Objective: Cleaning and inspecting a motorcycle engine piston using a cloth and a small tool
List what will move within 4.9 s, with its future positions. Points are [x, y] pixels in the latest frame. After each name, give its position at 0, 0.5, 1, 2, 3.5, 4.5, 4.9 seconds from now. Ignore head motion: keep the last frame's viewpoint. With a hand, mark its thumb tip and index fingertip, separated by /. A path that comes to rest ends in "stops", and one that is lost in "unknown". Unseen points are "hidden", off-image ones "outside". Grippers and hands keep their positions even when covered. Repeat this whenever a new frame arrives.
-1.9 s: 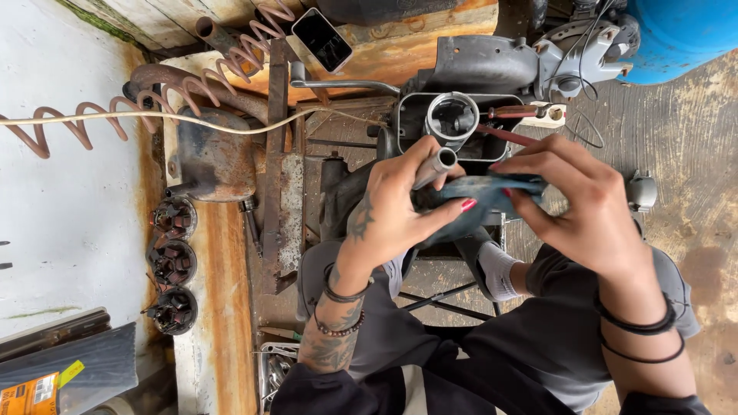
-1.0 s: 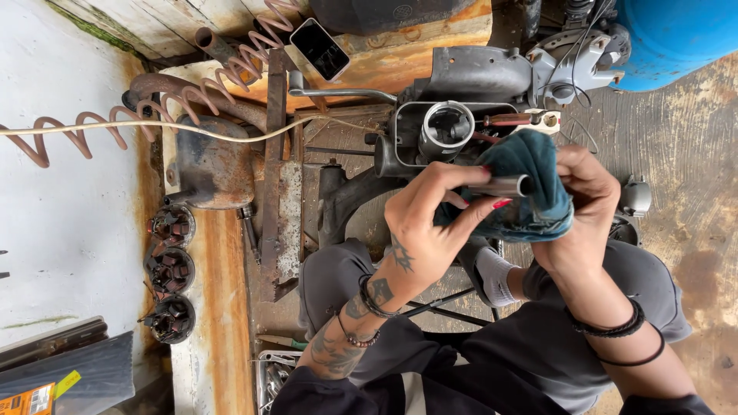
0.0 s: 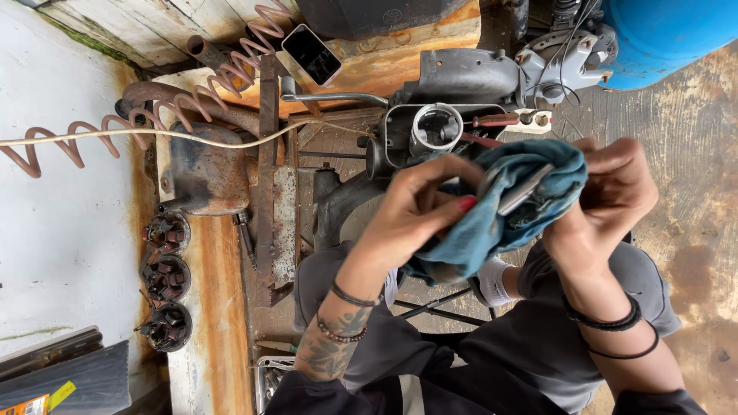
dark teal cloth rag: [502, 207] [503, 185] [484, 187] [494, 165] [490, 192] [492, 172] [479, 203]
hollow steel piston pin: [525, 189] [504, 186] [484, 183] hidden [490, 193] [503, 163] [484, 190]
left hand: [476, 204]/[486, 189] [488, 194]/[478, 196] [450, 181]/[457, 196] [482, 186]/[481, 171] [493, 216]/[479, 183] [471, 191]/[480, 172] [492, 213]/[484, 154]
right hand: [560, 163]/[582, 186] [514, 179]/[540, 152] [512, 174]/[514, 165] [519, 170]/[529, 172] [493, 204]/[518, 211] [513, 199]/[513, 160] [512, 208]/[488, 186]

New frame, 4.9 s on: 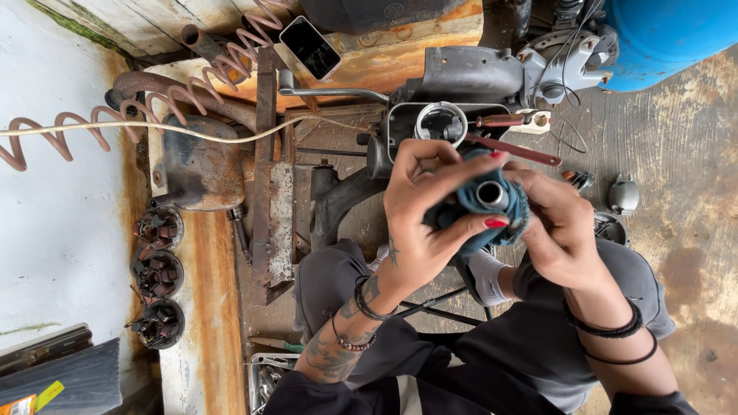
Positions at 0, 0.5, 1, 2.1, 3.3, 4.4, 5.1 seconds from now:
dark teal cloth rag: [484, 207] [485, 206] [481, 198] [525, 189] [565, 180] [461, 211] [453, 224]
hollow steel piston pin: [490, 194] [487, 187] [455, 207] [466, 203] [422, 112] [372, 139] [367, 209]
silver engine piston: [441, 124] [441, 124] [441, 124] [441, 124] [442, 128] [427, 165] [419, 219]
left hand: [500, 219]/[492, 158] [482, 202]/[485, 158] [444, 194]/[478, 154] [451, 205]/[455, 209] [458, 149]/[423, 120] [447, 203]/[389, 144] [444, 268]/[381, 198]
right hand: [519, 213]/[492, 189] [508, 208]/[493, 203] [474, 222]/[491, 212] [568, 170]/[555, 187] [680, 144]/[640, 114] [463, 252]/[454, 227] [459, 261]/[456, 255]

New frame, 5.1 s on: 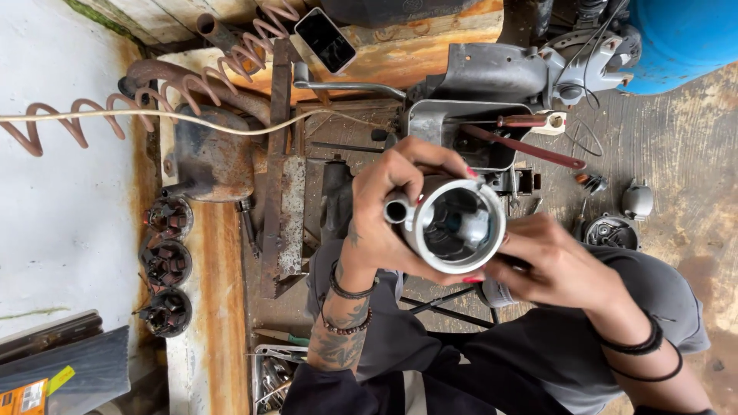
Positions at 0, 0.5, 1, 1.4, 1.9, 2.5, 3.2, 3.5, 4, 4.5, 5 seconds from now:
dark teal cloth rag: [475, 227] [469, 235] [469, 242] [469, 246] [517, 214] [485, 221] [470, 239] [452, 228] [474, 227] [503, 224] [549, 245]
hollow steel piston pin: [398, 211] [405, 148] [415, 203] [429, 160] [345, 127] [405, 140] [408, 147] [404, 136] [412, 179] [418, 147] [441, 137]
silver engine piston: [455, 224] [453, 170] [476, 196] [535, 185] [410, 162] [454, 182] [452, 192] [436, 183] [455, 202] [465, 209] [469, 210]
left hand: [476, 274]/[413, 200] [480, 202]/[433, 150] [488, 271]/[434, 188] [506, 234]/[444, 155] [413, 202]/[388, 129] [460, 207]/[428, 129] [461, 218]/[433, 155] [470, 187]/[412, 153] [476, 246]/[422, 181] [475, 189]/[452, 165] [461, 175]/[459, 157]
right hand: [481, 265]/[478, 258] [476, 248]/[500, 245] [539, 233]/[517, 230] [555, 222]/[531, 232] [557, 262]/[553, 274] [471, 269]/[491, 257] [472, 259]/[495, 253] [467, 237]/[478, 226] [506, 250]/[493, 250] [496, 243]/[531, 255] [544, 263]/[578, 265]

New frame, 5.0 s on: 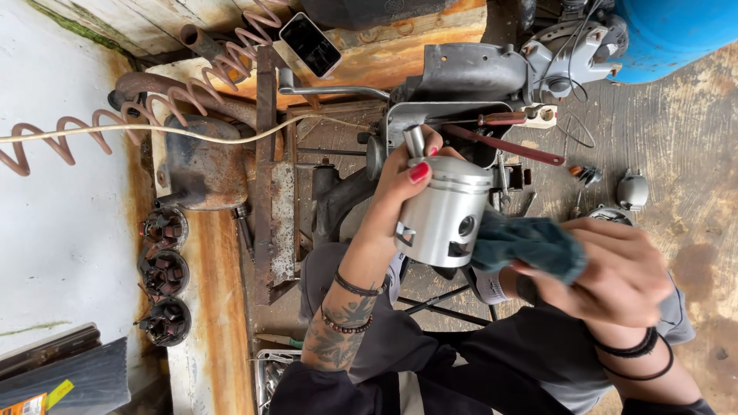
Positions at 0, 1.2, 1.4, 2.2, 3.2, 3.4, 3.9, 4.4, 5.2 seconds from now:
dark teal cloth rag: [525, 243] [472, 245] [483, 240] [455, 237] [477, 241] [470, 251] [432, 239] [462, 237] [443, 249]
hollow steel piston pin: [414, 141] [366, 170] [365, 166] hidden [390, 146] [395, 144] [364, 141] [392, 153] [370, 148]
silver engine piston: [444, 212] [424, 200] [423, 212] [419, 153] [447, 198] [451, 204] [430, 179] [490, 163] [431, 191]
left hand: [434, 177]/[435, 159] [436, 229]/[385, 163] [421, 224]/[386, 166] [359, 125]/[400, 115] [415, 170]/[407, 153] [409, 170]/[410, 148] [409, 162]/[397, 147] [445, 229]/[414, 153] [375, 192]/[395, 151]
right hand: [520, 262]/[554, 263] [479, 245]/[473, 254] [500, 252]/[496, 265] [470, 281]/[477, 259] [465, 234]/[491, 237] [467, 243]/[483, 245] [468, 214]/[480, 215] [495, 224]/[487, 215] [435, 243]/[444, 243]

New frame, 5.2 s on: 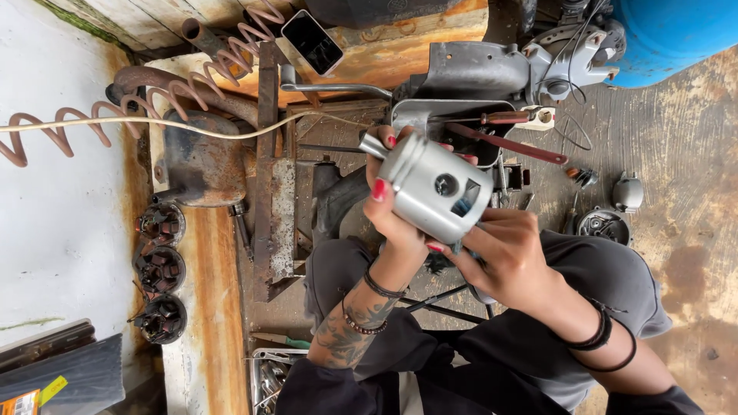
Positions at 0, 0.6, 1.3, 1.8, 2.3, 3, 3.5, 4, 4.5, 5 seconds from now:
dark teal cloth rag: [447, 248] [475, 223] [449, 204] [435, 194] [490, 209] [476, 248] [434, 248] [434, 250] [476, 215] [492, 200]
hollow steel piston pin: [375, 146] [377, 150] [379, 155] hidden hidden [400, 153] [346, 139] [382, 143] [374, 144] [366, 144]
silver engine piston: [436, 190] [365, 171] [445, 193] [404, 157] [398, 156] [492, 187] [409, 188] [449, 182] [387, 155] [416, 166]
left hand: [380, 191]/[399, 150] [303, 152]/[382, 128] [445, 189]/[401, 142] [359, 122]/[399, 126] [347, 122]/[402, 113] [454, 237]/[422, 157] [358, 168]/[371, 134] [430, 159]/[399, 146] [355, 130]/[401, 124] [358, 140]/[396, 134]
right hand: [440, 242]/[448, 242] [501, 250]/[497, 224] [440, 206]/[447, 215] [439, 206]/[437, 205] [518, 204]/[524, 202] [504, 191]/[519, 211] [437, 247]/[442, 235] [453, 226]/[466, 236] [494, 231]/[498, 227] [514, 218]/[512, 210]

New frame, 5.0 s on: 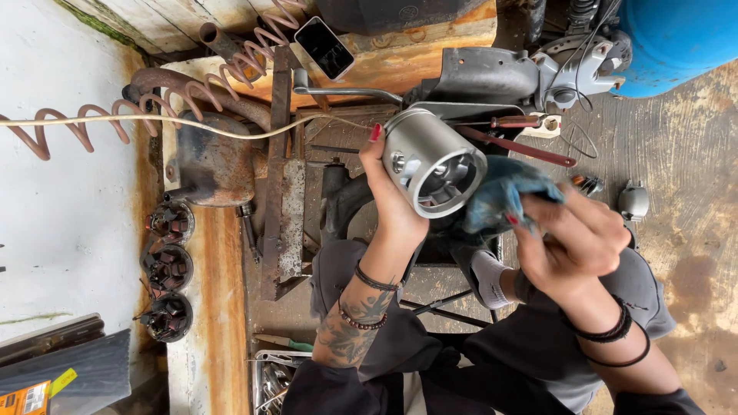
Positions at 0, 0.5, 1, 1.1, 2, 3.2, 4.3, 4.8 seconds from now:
dark teal cloth rag: [507, 196] [488, 206] [522, 186] [503, 178] [462, 196] [505, 196] [417, 229] [443, 229]
hollow steel piston pin: [385, 138] [377, 139] [384, 212] [374, 211] [389, 125] [356, 138] hidden [320, 136]
silver engine piston: [432, 163] [440, 176] [462, 217] [450, 204] [406, 181] [412, 192] [355, 171] [379, 182]
left hand: [376, 135]/[413, 130] [388, 159]/[395, 133] [432, 267]/[396, 192] [421, 254]/[390, 184] [371, 145]/[397, 122] [363, 171]/[381, 141] [303, 170]/[355, 126] [311, 176]/[348, 134]
right hand: [530, 214]/[527, 206] [496, 247]/[507, 228] [519, 283]/[533, 204] [525, 289]/[518, 202] [481, 238]/[486, 214] [533, 188]/[548, 177] [441, 255]/[432, 235] [456, 254]/[463, 239]

